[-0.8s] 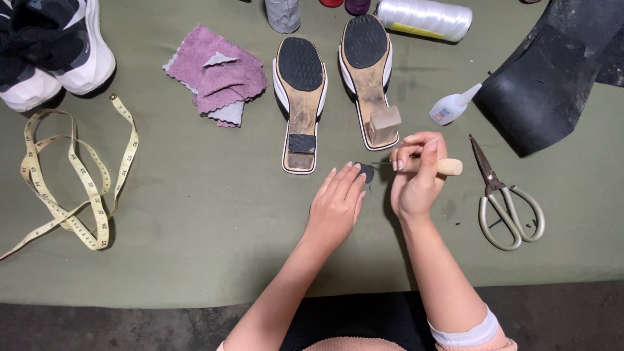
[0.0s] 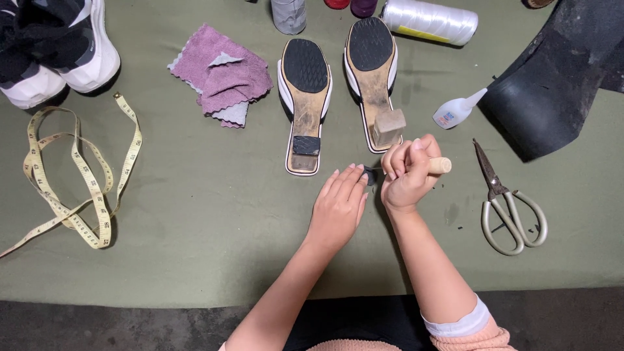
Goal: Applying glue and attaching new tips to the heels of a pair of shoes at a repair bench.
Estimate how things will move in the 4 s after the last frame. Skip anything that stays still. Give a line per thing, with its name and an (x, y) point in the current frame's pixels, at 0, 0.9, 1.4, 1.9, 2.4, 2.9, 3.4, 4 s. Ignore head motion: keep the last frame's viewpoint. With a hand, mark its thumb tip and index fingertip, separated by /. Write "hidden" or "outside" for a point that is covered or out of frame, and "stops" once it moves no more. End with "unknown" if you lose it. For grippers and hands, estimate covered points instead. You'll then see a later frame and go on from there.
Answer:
wooden-handled awl: (421, 168) (424, 196) (441, 178) (417, 170) (422, 175) (419, 164) (435, 178) (425, 176)
right hand: (418, 143)/(412, 160) (409, 170)/(410, 194) (456, 150)/(433, 172) (416, 142)/(408, 166) (417, 146)/(413, 173) (415, 135)/(412, 160) (429, 148)/(428, 171) (420, 149)/(418, 172)

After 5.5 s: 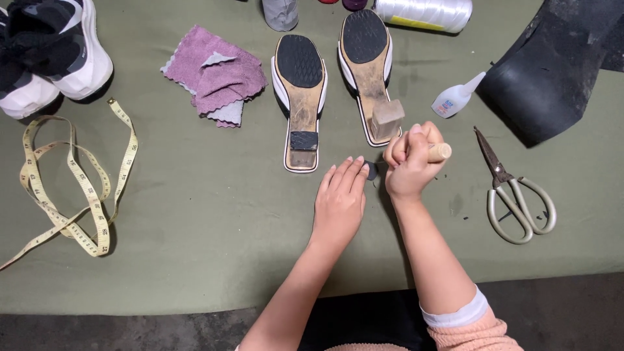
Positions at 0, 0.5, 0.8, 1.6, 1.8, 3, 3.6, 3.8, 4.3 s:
wooden-handled awl: (423, 156) (427, 164) (433, 157) (429, 167) (430, 162) (423, 157) (437, 175) (489, 175) (526, 188)
right hand: (418, 129)/(417, 153) (417, 133)/(416, 158) (423, 128)/(422, 153) (421, 137)/(418, 162) (421, 133)/(418, 157) (419, 133)/(417, 157) (433, 145)/(431, 170) (486, 154)/(485, 169) (519, 169)/(513, 164)

